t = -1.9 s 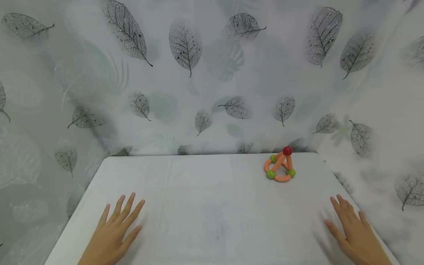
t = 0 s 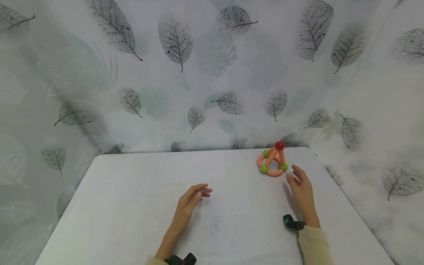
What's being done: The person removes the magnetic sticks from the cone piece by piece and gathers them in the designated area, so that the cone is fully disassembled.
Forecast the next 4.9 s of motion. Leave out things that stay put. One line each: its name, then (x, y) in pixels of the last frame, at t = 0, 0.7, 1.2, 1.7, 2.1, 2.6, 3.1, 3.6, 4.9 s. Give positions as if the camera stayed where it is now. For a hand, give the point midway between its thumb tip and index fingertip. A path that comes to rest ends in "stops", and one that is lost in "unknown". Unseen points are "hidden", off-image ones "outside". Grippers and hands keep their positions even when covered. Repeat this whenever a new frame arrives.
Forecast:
red magnetic ball: (280, 146) (280, 146) (274, 148) (268, 152) (260, 157) (251, 165) (238, 172) (227, 177) (217, 186)
orange ring with green balls: (272, 164) (272, 164) (267, 166) (261, 170) (253, 174) (245, 182) (233, 190) (225, 196) (218, 206)
straight orange magnetic stick: (271, 158) (271, 158) (265, 160) (260, 166) (254, 172) (246, 180) (234, 188) (225, 193) (219, 203)
straight orange magnetic stick: (282, 157) (282, 157) (277, 160) (270, 163) (263, 167) (254, 174) (243, 180) (233, 186) (224, 191)
straight orange magnetic stick: (272, 150) (272, 150) (267, 152) (259, 156) (252, 161) (242, 168) (230, 176) (220, 182) (211, 192)
left hand: (207, 190) (224, 186) (227, 188) (225, 189) (227, 190) (227, 187) (225, 188) stops
right hand: (293, 170) (286, 163) (280, 167) (274, 169) (267, 171) (257, 178) (246, 183) (236, 187) (227, 185)

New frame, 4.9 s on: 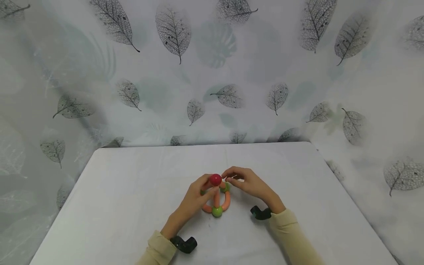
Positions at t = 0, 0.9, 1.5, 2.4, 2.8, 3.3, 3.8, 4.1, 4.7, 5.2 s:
red magnetic ball: (215, 180) (216, 180) (217, 180) (218, 181) (219, 182) (225, 172) (233, 171) (236, 172) (237, 175) (237, 176)
left hand: (222, 184) (221, 188) (222, 189) (221, 191) (222, 191) (222, 191) (218, 189) (215, 189) (212, 187) (210, 187)
right hand: (226, 179) (218, 179) (216, 183) (218, 183) (220, 183) (225, 175) (233, 173) (236, 172) (238, 176) (238, 176)

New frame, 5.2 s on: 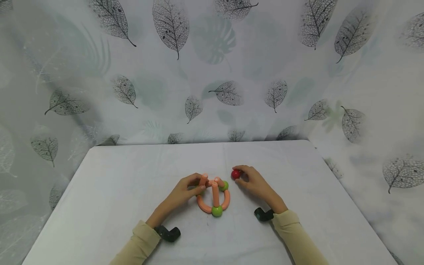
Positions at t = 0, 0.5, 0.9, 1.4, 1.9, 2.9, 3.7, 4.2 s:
straight orange magnetic stick: (215, 194) (215, 194) (215, 194) (215, 194) (215, 194) (219, 198) (218, 202) (217, 204)
left hand: (208, 186) (209, 187) (203, 184) (204, 196) (213, 207) (218, 212) stops
right hand: (236, 175) (239, 172) (237, 178) (226, 190) (219, 194) (219, 194) (219, 211) (219, 212)

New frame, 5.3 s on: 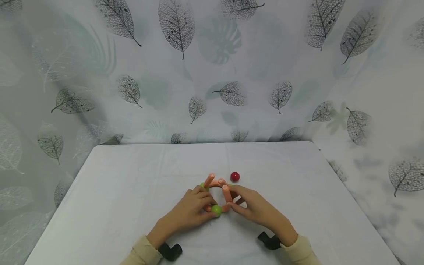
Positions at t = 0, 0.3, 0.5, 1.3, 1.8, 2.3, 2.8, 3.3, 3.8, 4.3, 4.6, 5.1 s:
orange ring with green balls: (217, 198) (215, 198) (215, 198) (211, 195) (210, 190) (211, 187) stops
straight orange magnetic stick: (227, 194) (233, 187) (236, 184) (249, 176) (251, 177) (249, 179) stops
straight orange magnetic stick: (209, 180) (208, 179) (208, 179) (206, 174) (209, 170) (214, 166) stops
left hand: (219, 211) (216, 211) (215, 211) (206, 204) (202, 195) (203, 186) (214, 184) (222, 190) (223, 193) stops
right hand: (227, 199) (233, 191) (236, 186) (251, 175) (254, 177) (251, 179) (252, 180) (248, 171) (232, 176) (224, 182) (226, 184) (225, 186)

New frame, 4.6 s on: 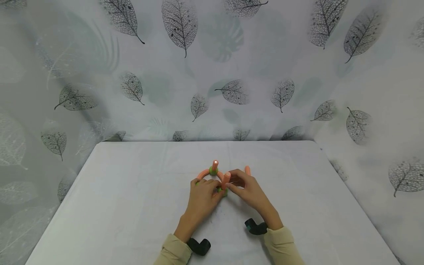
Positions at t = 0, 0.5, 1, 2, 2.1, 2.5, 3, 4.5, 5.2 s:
orange ring with green balls: (213, 184) (213, 184) (213, 185) (213, 186) (213, 186) (213, 186) (213, 186) (213, 189) (217, 197)
straight orange magnetic stick: (226, 181) (225, 183) (225, 182) (234, 174) (237, 172) (250, 166) (259, 171) (261, 176) hidden
straight orange magnetic stick: (215, 166) (215, 166) (215, 166) (215, 166) (215, 166) (215, 166) (215, 166) (216, 171) (216, 178)
left hand: (225, 191) (226, 190) (226, 191) (225, 193) (225, 193) (224, 194) (224, 194) (208, 179) (209, 180)
right hand: (227, 182) (226, 184) (226, 183) (236, 172) (239, 169) (252, 163) (262, 166) (263, 172) (245, 171)

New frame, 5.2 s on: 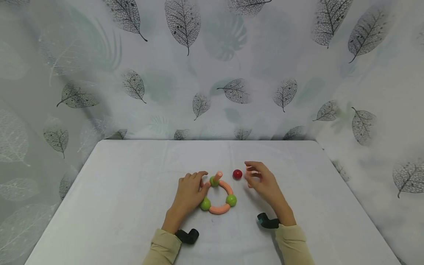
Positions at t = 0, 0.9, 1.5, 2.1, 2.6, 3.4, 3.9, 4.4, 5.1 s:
straight orange magnetic stick: (218, 177) (218, 178) (218, 179) (218, 183) (223, 179) (261, 164) (271, 165) (273, 173) (272, 174)
right hand: (247, 171) (224, 182) (219, 183) (218, 185) (224, 180) (262, 164) (273, 165) (276, 173) (276, 176)

